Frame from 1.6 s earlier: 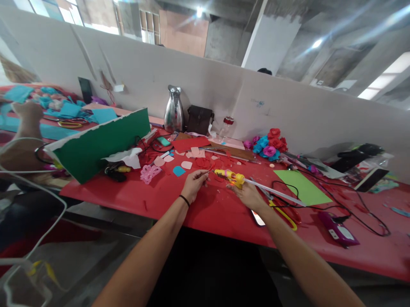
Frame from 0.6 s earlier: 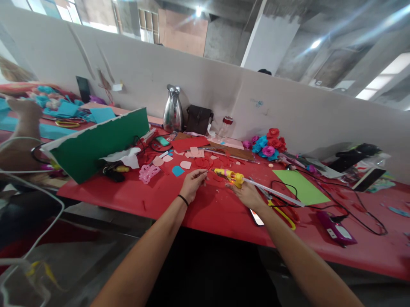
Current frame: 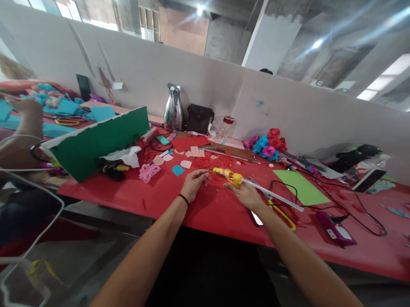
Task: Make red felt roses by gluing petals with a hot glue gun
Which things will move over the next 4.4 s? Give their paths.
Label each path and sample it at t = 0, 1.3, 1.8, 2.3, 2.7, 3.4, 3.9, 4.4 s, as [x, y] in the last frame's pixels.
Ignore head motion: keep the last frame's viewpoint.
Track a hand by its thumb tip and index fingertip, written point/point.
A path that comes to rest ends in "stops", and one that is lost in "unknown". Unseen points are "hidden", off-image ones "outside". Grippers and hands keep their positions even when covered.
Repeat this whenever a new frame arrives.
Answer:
yellow hot glue gun: [233, 177] [229, 182] [252, 177] [267, 173] [270, 177] stops
right hand: [224, 183]/[225, 182] [224, 185]/[230, 189] unknown

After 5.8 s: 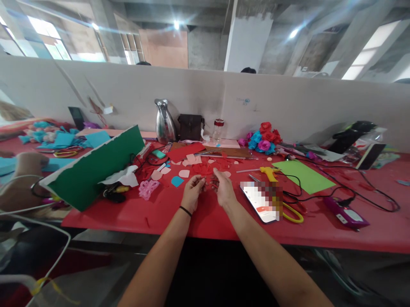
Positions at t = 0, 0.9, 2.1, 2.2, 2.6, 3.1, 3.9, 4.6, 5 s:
thin stick with red flower center: [203, 179] [201, 178] [208, 180] [210, 182] [211, 185] [208, 186] [196, 183] [203, 182] [206, 183]
left hand: [207, 179]/[204, 179] [205, 179]/[203, 177] [209, 182]/[210, 179] [213, 185]/[211, 179] [211, 188]/[210, 187] [209, 187]/[206, 187] [199, 182]/[196, 183] [207, 182]/[203, 180] [210, 185]/[206, 183]
right hand: [214, 170]/[213, 175] [220, 175]/[220, 173] [214, 182]/[214, 184] [214, 182]/[214, 184] [216, 181]/[216, 182] [216, 181]/[216, 182] [212, 185]/[211, 186] [209, 190]/[207, 191] [207, 191]/[207, 193]

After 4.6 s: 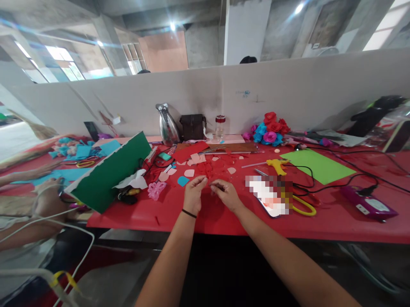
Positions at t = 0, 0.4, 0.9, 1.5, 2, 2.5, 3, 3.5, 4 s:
left hand: [209, 179]/[206, 178] [211, 182]/[208, 181] [211, 183]/[206, 183] [211, 184]/[208, 181] [216, 189]/[210, 188] [216, 187]/[208, 188] [216, 185]/[210, 186] [218, 182]/[212, 184] [215, 182]/[212, 181]

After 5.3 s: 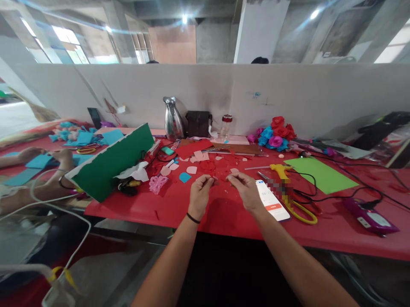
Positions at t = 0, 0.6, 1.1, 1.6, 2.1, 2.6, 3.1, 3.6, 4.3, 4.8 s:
thin stick with red flower center: [211, 179] [218, 184] [231, 188] [238, 191] stops
narrow red felt strip: [220, 179] [223, 181] [235, 188] [241, 191] stops
left hand: [214, 179]/[215, 182] [224, 183]/[223, 189] [232, 190]/[233, 198] [240, 194]/[239, 201] [237, 192]/[237, 197] [234, 193]/[237, 198] [237, 195]/[240, 200] [234, 194]/[236, 199] stops
right hand: [227, 177]/[226, 181] [226, 179]/[224, 183] [238, 185]/[237, 187] [243, 185]/[242, 192] [242, 189]/[241, 191] [242, 191]/[241, 193] [242, 187]/[242, 191] [242, 187]/[241, 191] [241, 191]/[240, 194] [241, 192]/[241, 195]

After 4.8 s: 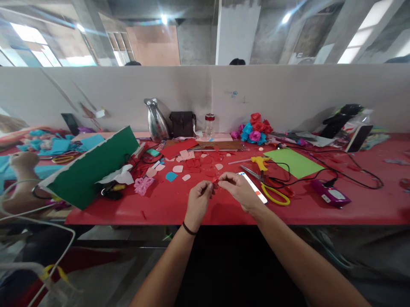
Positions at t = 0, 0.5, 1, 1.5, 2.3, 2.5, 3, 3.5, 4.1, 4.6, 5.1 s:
thin stick with red flower center: [214, 182] [215, 185] [216, 186] [213, 184] [208, 183] [206, 183] [181, 185] [175, 189] [196, 170] [195, 173] [192, 172]
narrow red felt strip: [217, 183] [217, 185] [218, 186] [217, 183] [210, 183] [207, 183] hidden hidden hidden hidden hidden
left hand: [213, 185]/[216, 190] [215, 187]/[217, 193] [216, 188]/[217, 194] [214, 187]/[215, 192] [211, 183]/[211, 185] [210, 185]/[208, 183] [177, 177]/[175, 181] [175, 177]/[172, 183] [204, 170]/[200, 166] [201, 170]/[198, 171] [200, 171]/[195, 165]
right hand: [219, 182]/[219, 185] [218, 180]/[218, 183] [219, 180]/[219, 185] [220, 175]/[222, 183] [208, 192]/[206, 191] [207, 191]/[204, 191] [207, 194]/[206, 196] [211, 179]/[208, 177] [208, 169]/[206, 170] [209, 168]/[209, 171] [213, 167]/[213, 170]

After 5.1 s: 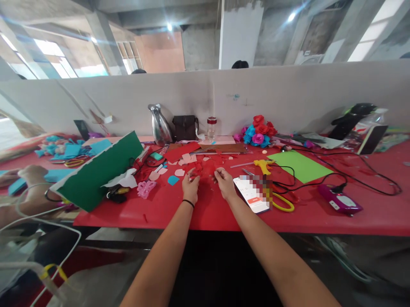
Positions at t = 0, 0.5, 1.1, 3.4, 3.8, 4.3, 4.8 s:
yellow hot glue gun: [262, 165] [262, 165] [262, 165] [251, 190] [230, 194] stops
thin stick with red flower center: [193, 176] [202, 178] [205, 180] [203, 187] [204, 186] stops
narrow red felt strip: [210, 177] [207, 177] [211, 178] [211, 190] stops
left hand: [202, 175]/[197, 169] [210, 179]/[206, 178] [212, 181]/[209, 179] [214, 192]/[209, 191] [212, 192]/[210, 192] [213, 192]/[210, 193] [212, 196]/[211, 194]
right hand: [215, 171]/[215, 174] [209, 181]/[210, 179] [213, 181]/[212, 180] [243, 199]/[250, 206] [224, 200]/[233, 209] stops

